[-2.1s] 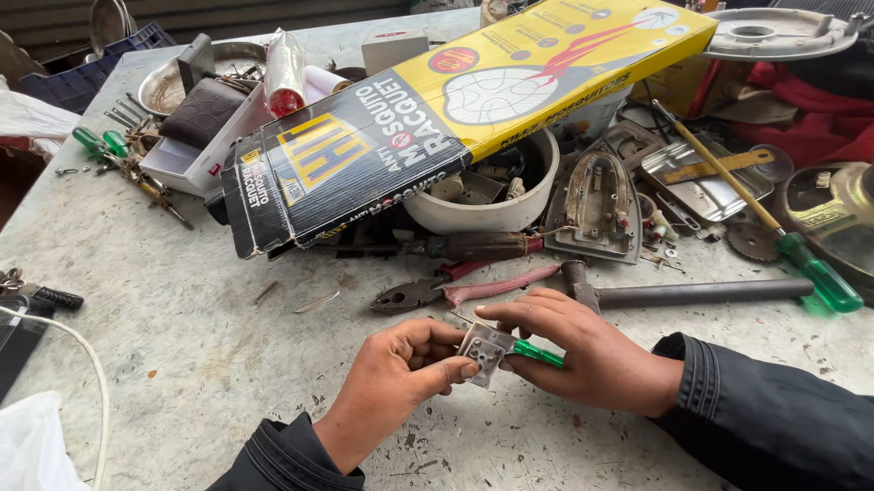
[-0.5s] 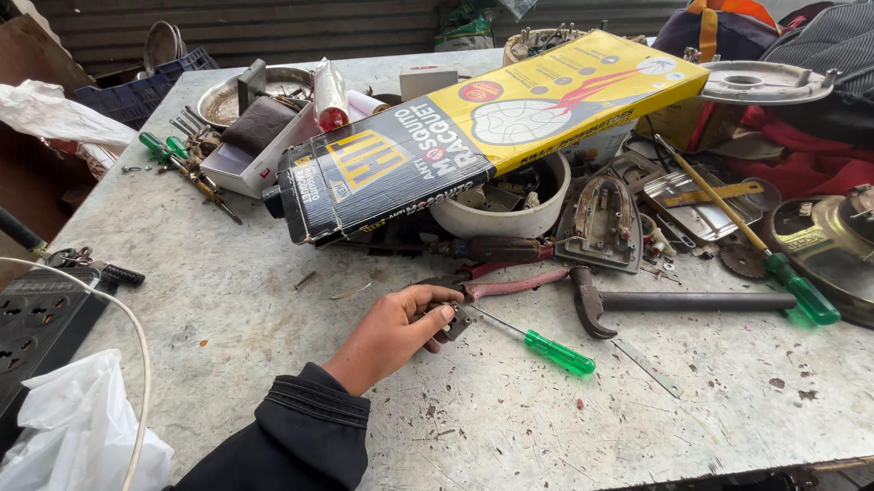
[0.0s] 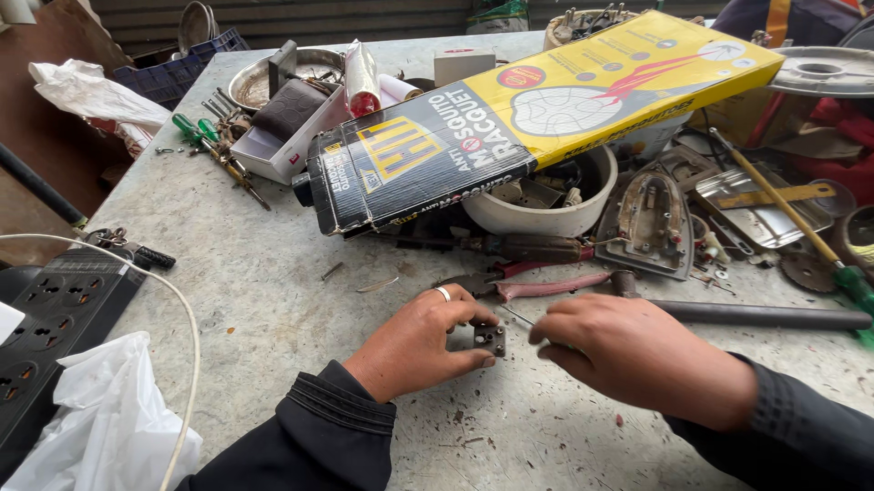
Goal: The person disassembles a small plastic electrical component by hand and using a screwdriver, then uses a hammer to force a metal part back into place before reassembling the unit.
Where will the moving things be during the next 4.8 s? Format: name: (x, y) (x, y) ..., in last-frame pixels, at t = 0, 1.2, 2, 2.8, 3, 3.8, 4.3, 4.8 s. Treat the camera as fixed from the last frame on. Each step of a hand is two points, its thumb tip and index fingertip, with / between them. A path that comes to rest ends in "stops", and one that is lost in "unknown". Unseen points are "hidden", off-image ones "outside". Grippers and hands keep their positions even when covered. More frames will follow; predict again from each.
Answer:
small dark plastic electrical component: (488, 340) (501, 320) (515, 323) (508, 323) (510, 324) (503, 318) (507, 314) (513, 315)
left hand: (494, 363)/(495, 324) (505, 352)/(509, 291) (506, 338)/(511, 309) (516, 351)/(504, 296) (517, 351)/(504, 303) (522, 347)/(517, 295) (518, 345)/(519, 287) (523, 352)/(526, 286)
right hand: (557, 365)/(544, 343) (526, 354)/(511, 322) (539, 322)/(521, 309) (524, 333)/(516, 307) (526, 333)/(520, 311) (537, 316)/(522, 300) (531, 319)/(516, 299) (536, 325)/(528, 307)

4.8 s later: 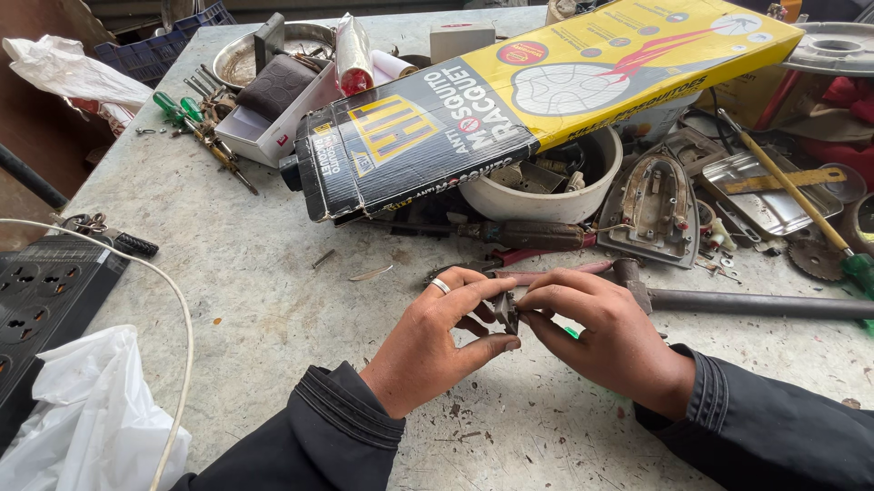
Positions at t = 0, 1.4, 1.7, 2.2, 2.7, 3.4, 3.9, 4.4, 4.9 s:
small dark plastic electrical component: (505, 312) (514, 325) (514, 314) (513, 300) (509, 308) (508, 303) (511, 296) (513, 306) (512, 337)
left hand: (515, 351)/(520, 283) (510, 354)/(528, 296) (510, 346)/(523, 289) (496, 316)/(507, 276) (484, 302)/(504, 288) (480, 295)/(493, 298) (491, 304)/(499, 287) (492, 310)/(497, 312) (509, 335)/(497, 326)
right hand: (529, 323)/(521, 304) (529, 318)/(522, 304) (533, 309)/(521, 292) (523, 335)/(521, 283) (522, 335)/(515, 282) (526, 330)/(507, 286) (550, 293)/(508, 304) (536, 305)/(516, 289) (524, 331)/(519, 316)

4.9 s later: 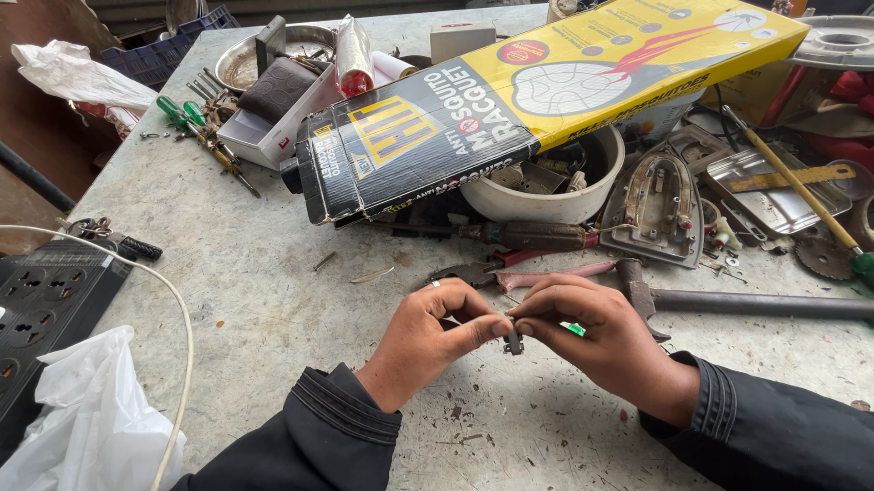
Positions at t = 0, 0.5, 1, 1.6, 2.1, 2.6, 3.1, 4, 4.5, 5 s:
small dark plastic electrical component: (513, 337) (512, 315) (496, 352) (504, 352) (503, 353) (501, 351) (500, 350) (514, 333) (502, 343) (497, 340)
claw hammer with dark handle: (727, 303) (727, 303) (655, 294) (692, 279) (634, 358) (678, 288) (626, 353) (675, 291) stops
left hand: (510, 334)/(498, 326) (518, 347)/(508, 304) (516, 390)/(508, 332) (507, 382)/(506, 336) (508, 387)/(508, 340) (506, 386)/(505, 338) (504, 382)/(503, 333) (516, 365)/(524, 318) (498, 365)/(508, 325) (496, 371)/(503, 322)
right hand: (525, 330)/(520, 315) (534, 318)/(529, 305) (637, 300)/(635, 275) (686, 308)/(676, 270) (622, 377)/(605, 348) (638, 347)/(631, 322) (602, 365)/(580, 327) (555, 370)/(540, 338) (546, 376)/(523, 356) (525, 369)/(522, 349)

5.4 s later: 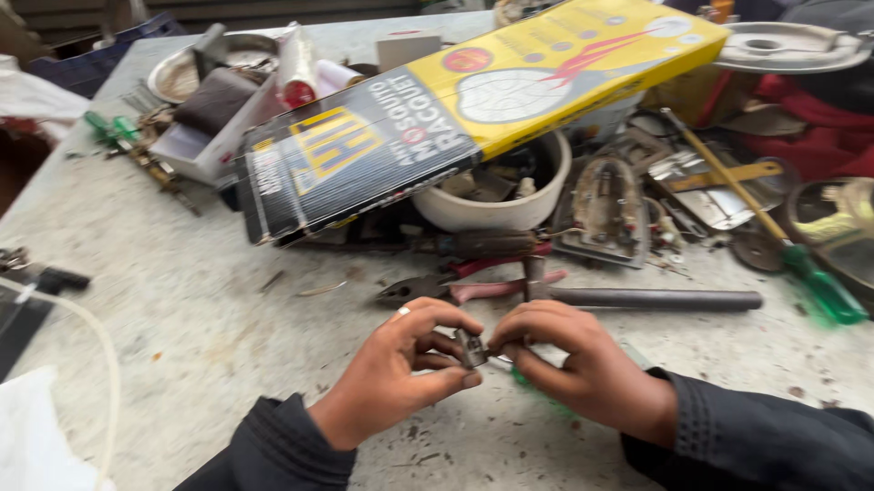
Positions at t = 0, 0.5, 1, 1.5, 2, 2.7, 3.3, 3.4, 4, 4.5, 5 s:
small dark plastic electrical component: (471, 349) (466, 357) (475, 362) (474, 353) (482, 366) (472, 343) (480, 358) (484, 358) (469, 336) (462, 329) (430, 350)
left hand: (473, 382)/(476, 335) (475, 392)/(476, 343) (481, 395)/(485, 343) (480, 393)/(483, 332) (484, 398)/(492, 339) (470, 366)/(464, 328) (468, 358)/(466, 348) (463, 349)/(463, 345) (455, 340)/(471, 312) (452, 341)/(468, 321) (441, 379)/(438, 346)
right hand: (510, 358)/(495, 345) (497, 374)/(485, 354) (510, 361)/(493, 354) (512, 364)/(494, 352) (504, 377)/(497, 357) (494, 374)/(487, 336) (504, 371)/(492, 342) (501, 371)/(487, 336) (494, 346)/(483, 325) (505, 394)/(487, 326) (572, 327)/(547, 275)

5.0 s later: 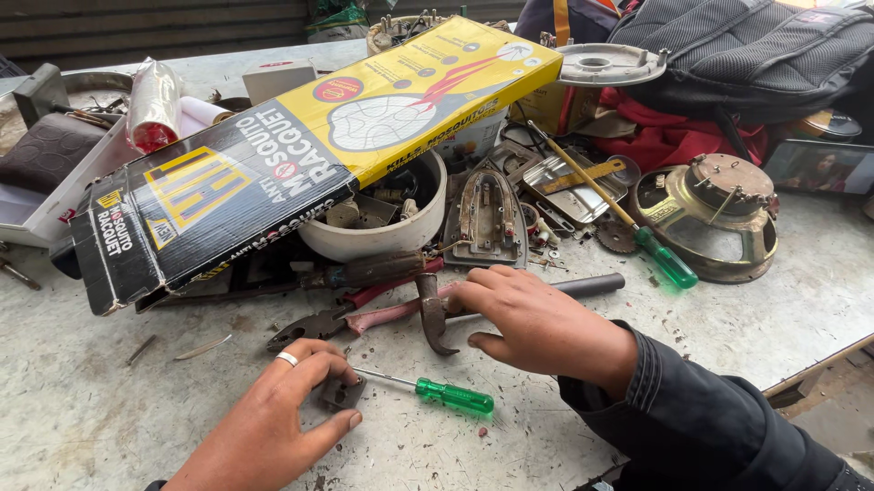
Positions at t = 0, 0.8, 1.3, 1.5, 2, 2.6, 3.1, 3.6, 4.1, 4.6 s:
small dark plastic electrical component: (341, 391) (343, 396) (362, 400) (371, 403) (372, 416) (372, 411) (376, 407) (363, 388) (389, 383) (397, 395)
claw hammer with dark handle: (498, 300) (509, 358) (508, 310) (497, 330) (494, 345) (487, 359) (479, 370) (497, 305) stops
left hand: (355, 421)/(350, 386) (349, 427)/(341, 374) (363, 434)/(359, 380) (374, 432)/(366, 383) (372, 445)/(366, 394) (375, 447)/(367, 395) (377, 436)/(367, 381) (374, 420)/(365, 372) (385, 406)/(381, 362) (364, 373)/(380, 368)
right hand: (476, 343)/(446, 296) (485, 390)/(460, 357) (472, 343)/(461, 302) (472, 363)/(457, 320) (465, 370)/(445, 338) (469, 384)/(453, 353) (472, 398)/(434, 364) (471, 336)/(457, 298) (406, 418)/(384, 354) (420, 416)/(390, 366)

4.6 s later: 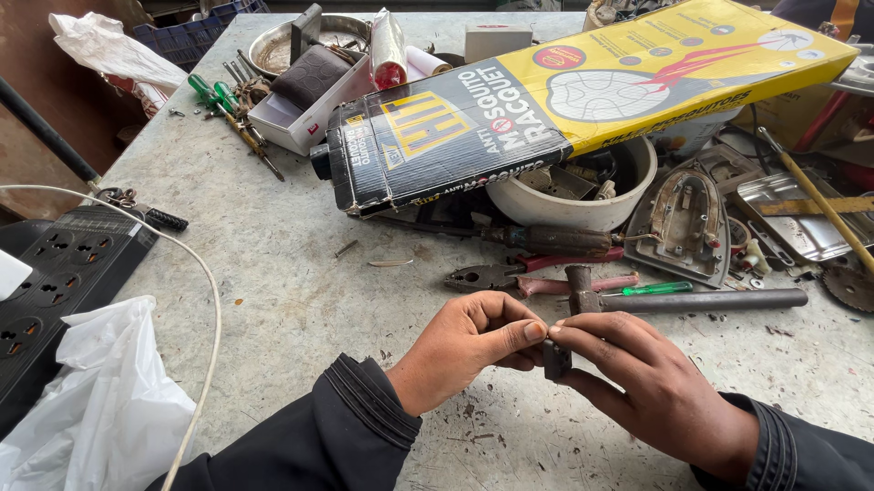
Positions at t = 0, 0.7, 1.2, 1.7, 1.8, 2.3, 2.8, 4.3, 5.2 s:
small dark plastic electrical component: (556, 359) (567, 349) (559, 353) (562, 362) (562, 365) (556, 365) (562, 349) (542, 337) (537, 323)
left hand: (535, 326)/(543, 328) (546, 351)/(551, 332) (538, 357)/(546, 347) (540, 360)/(550, 360) (541, 360)/(551, 362) (539, 360)/(547, 360) (538, 343)/(548, 340) (536, 354)/(525, 320) (531, 339)/(531, 300)
right hand: (569, 387)/(556, 330) (561, 385)/(564, 318) (565, 381)/(557, 330) (571, 387)/(562, 336) (572, 389)/(562, 340) (570, 389)/(558, 339) (578, 365)/(564, 320) (569, 343)/(557, 317) (562, 335)/(546, 304)

